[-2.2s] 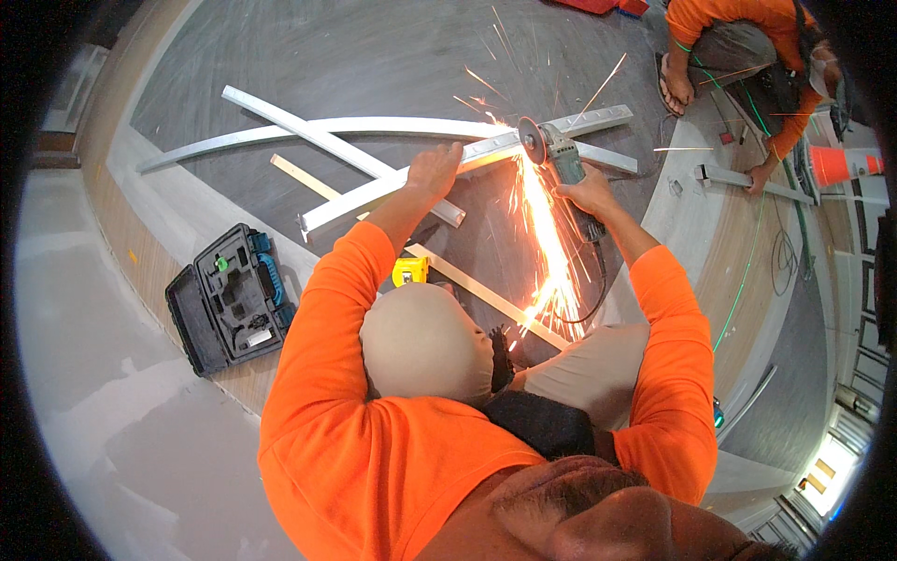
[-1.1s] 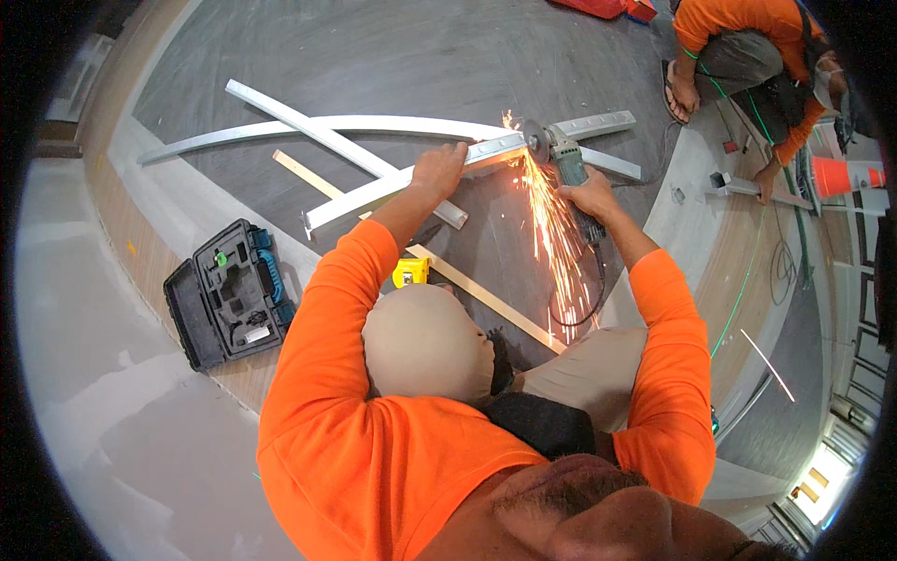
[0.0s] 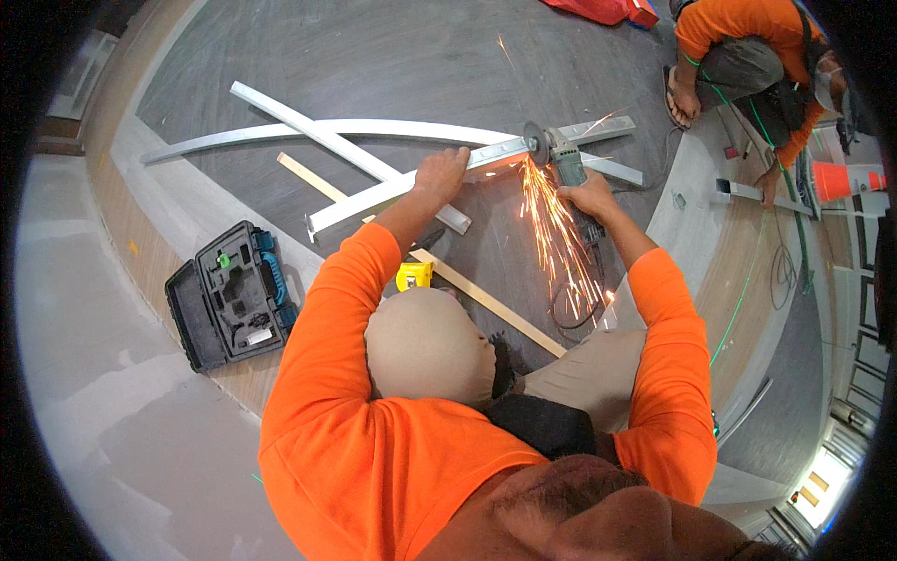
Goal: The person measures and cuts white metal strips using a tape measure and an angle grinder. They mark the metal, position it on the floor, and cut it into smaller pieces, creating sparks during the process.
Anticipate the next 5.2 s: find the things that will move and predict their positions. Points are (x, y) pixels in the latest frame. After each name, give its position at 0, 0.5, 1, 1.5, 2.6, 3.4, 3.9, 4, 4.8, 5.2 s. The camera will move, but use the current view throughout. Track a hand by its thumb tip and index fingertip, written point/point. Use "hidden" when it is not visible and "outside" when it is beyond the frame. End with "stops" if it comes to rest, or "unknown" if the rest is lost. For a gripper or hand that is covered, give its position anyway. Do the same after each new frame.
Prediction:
corded angle grinder: (568, 165) (563, 166) (585, 163) (615, 177) (724, 297) (759, 290) (769, 270) (778, 261) (794, 225) (794, 225)
short white metal tube: (591, 132) (591, 132) (591, 132) (591, 132) (591, 132) (574, 136) (595, 152) (605, 147) (556, 159) (550, 164)
white metal tube with end tab: (418, 181) (413, 181) (413, 180) (467, 184) (497, 183) stops
left hand: (457, 169)/(458, 157) (453, 165)/(455, 155) (436, 177)/(431, 154) (438, 191)/(418, 139) (545, 115)/(528, 88) (530, 146)/(525, 134) (556, 160)/(548, 155) (557, 157)/(550, 152) (548, 188)/(535, 176) (527, 194)/(512, 165)
right hand: (558, 193)/(571, 176) (556, 193)/(569, 175) (569, 187)/(584, 171) (578, 189)/(597, 169) (690, 297)/(687, 278) (760, 269)/(750, 263) (776, 251)/(759, 237) (782, 238)/(761, 224) (627, 345)/(631, 305) (598, 363)/(598, 317)

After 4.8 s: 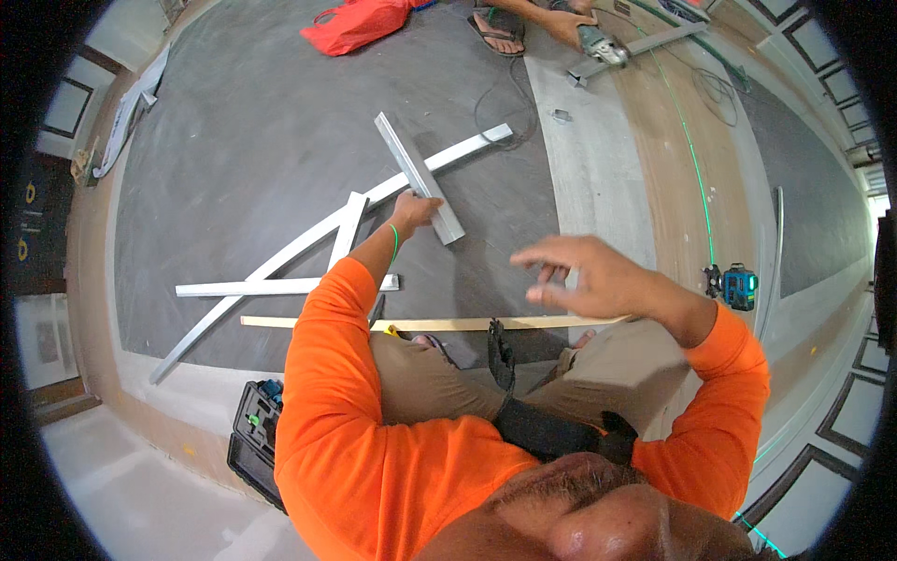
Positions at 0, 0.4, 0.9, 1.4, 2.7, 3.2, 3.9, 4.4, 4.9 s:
white metal tube with end tab: (341, 250) (341, 250) (341, 250) (331, 261) (332, 207) (327, 209) (323, 219) (324, 212) (328, 211)
left hand: (442, 200)/(429, 197) (432, 216)/(406, 202) (434, 204)/(403, 190) (350, 279)/(305, 255) (336, 227)/(321, 221) (333, 227)/(315, 207) (289, 207)/(269, 207) (328, 213)/(307, 211) (320, 230)/(303, 230)
right hand: (537, 294)/(520, 256) (523, 328)/(496, 288) (527, 311)/(499, 273) (526, 303)/(496, 270) (528, 296)/(502, 261) (525, 298)/(497, 263) (514, 311)/(482, 277) (499, 318)/(469, 289) (503, 322)/(474, 292)

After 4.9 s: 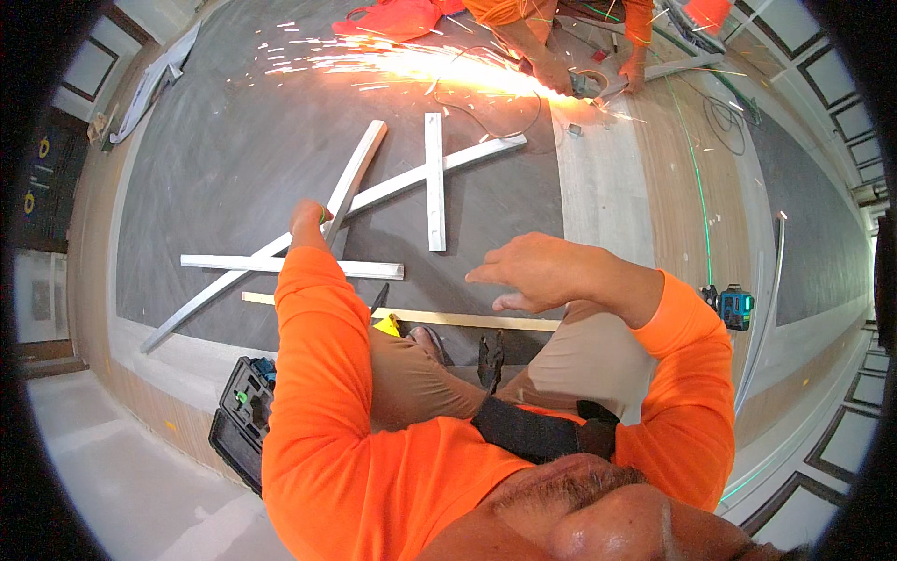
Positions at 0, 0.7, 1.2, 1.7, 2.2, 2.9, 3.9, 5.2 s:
left hand: (328, 220)/(311, 218) (333, 233)/(318, 229) (340, 228)/(324, 226) (350, 225)/(330, 221) (354, 223)/(335, 221) (360, 221)/(343, 218) (356, 228)/(339, 226) (367, 221)/(346, 217)

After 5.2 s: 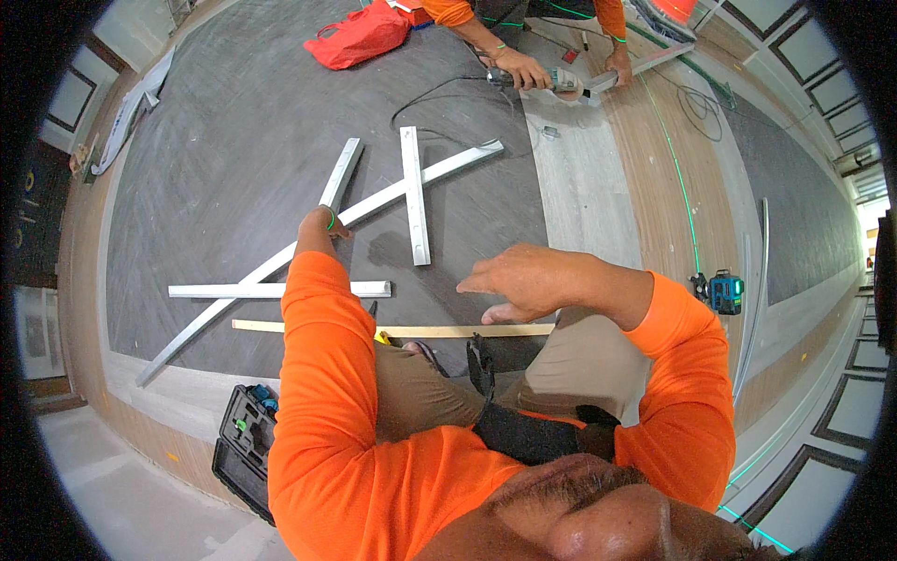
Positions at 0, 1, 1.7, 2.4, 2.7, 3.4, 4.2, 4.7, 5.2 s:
short white metal tube: (415, 195) (415, 195) (415, 195) (408, 195) (412, 185) (390, 142) (342, 168) (384, 145) (409, 135)
left hand: (352, 240)/(331, 237) (353, 242)/(333, 236) (361, 233)/(344, 222) (438, 222)/(406, 223) (437, 208)/(426, 208) (428, 138)/(420, 148) (366, 148)/(378, 160) (411, 146)/(410, 158) (404, 127)/(425, 145)
right hand: (491, 323)/(470, 290) (491, 320)/(467, 287) (501, 326)/(478, 293) (525, 320)/(506, 291) (531, 318)/(508, 287) (519, 308)/(495, 278) (505, 318)/(482, 289) (520, 318)/(499, 287) (527, 319)/(505, 287)

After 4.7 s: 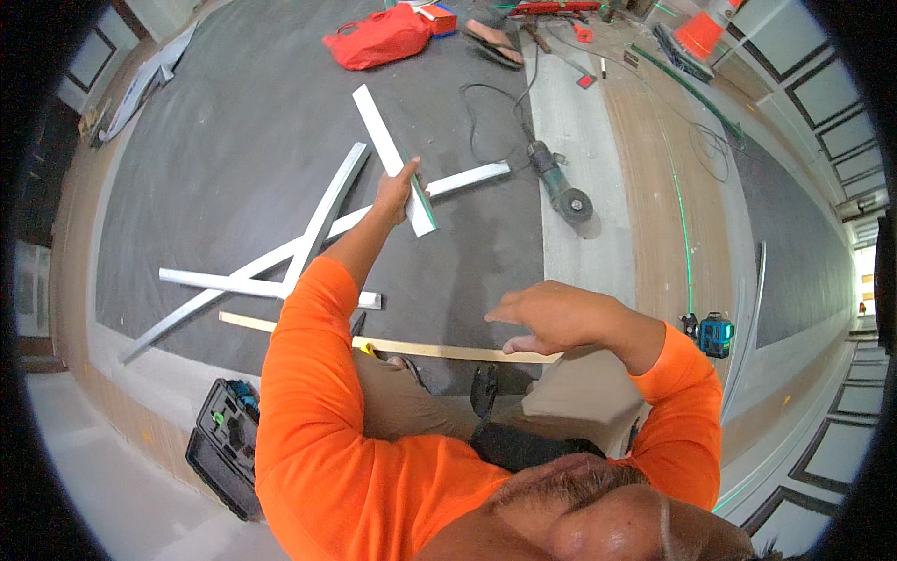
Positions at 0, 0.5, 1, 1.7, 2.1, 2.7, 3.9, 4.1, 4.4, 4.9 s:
corded angle grinder: (556, 182) (556, 182) (556, 182) (556, 182) (556, 182) (556, 182) (556, 182) (556, 182) (560, 183) (626, 162)
short white metal tube: (394, 158) (418, 151) (438, 149) (438, 162) (431, 174) (427, 212) stops
left hand: (420, 160)/(417, 171) (415, 140)/(434, 160) (451, 138)/(446, 146) (446, 145)/(444, 159) (447, 173)/(428, 179) (446, 219)/(413, 210) (485, 180)/(489, 149) (517, 184)/(534, 165) (546, 179)/(555, 174) (590, 174)/(594, 150)
right hand: (511, 352)/(493, 317) (518, 353)/(500, 318) (517, 353)/(500, 317) (517, 355)/(501, 322) (517, 356)/(499, 321) (520, 353)/(501, 320) (547, 377)/(530, 339) (561, 371)/(546, 338) (593, 376)/(573, 351) (604, 326)/(609, 302)

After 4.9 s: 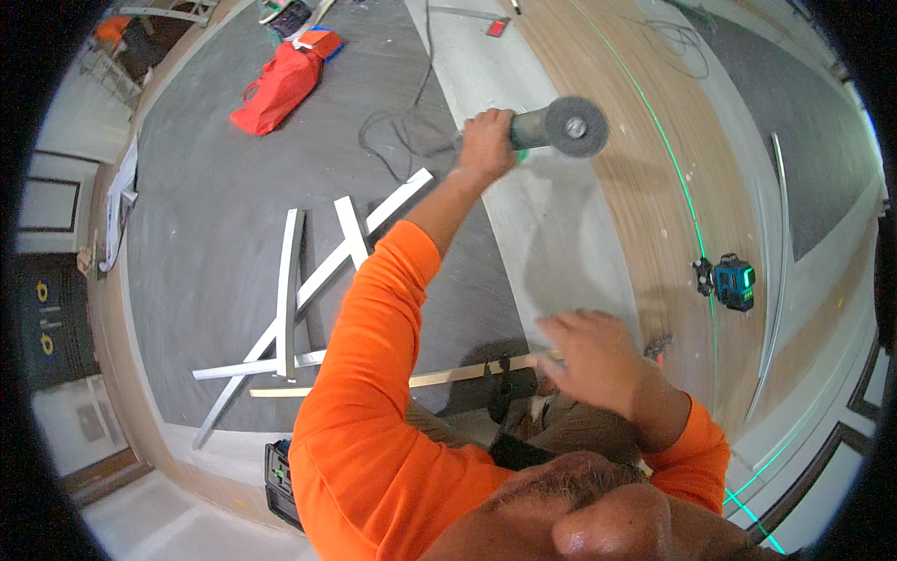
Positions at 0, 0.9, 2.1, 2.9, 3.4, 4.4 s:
corded angle grinder: (533, 129) (437, 218) (388, 227) (390, 240) (407, 227) (456, 186)
short white metal tube: (355, 241) (355, 241) (355, 241) (355, 241) (355, 241) (371, 260)
left hand: (517, 144)/(510, 116) (498, 211)/(510, 199) (452, 226)/(467, 221) (475, 249)/(478, 237) (488, 237)/(485, 230) (393, 272)/(364, 264)
right hand: (536, 361)/(546, 324) (514, 195)/(510, 207) (451, 162)/(426, 184) (436, 166)/(422, 187) (448, 157)/(432, 186) (479, 186)/(490, 179)

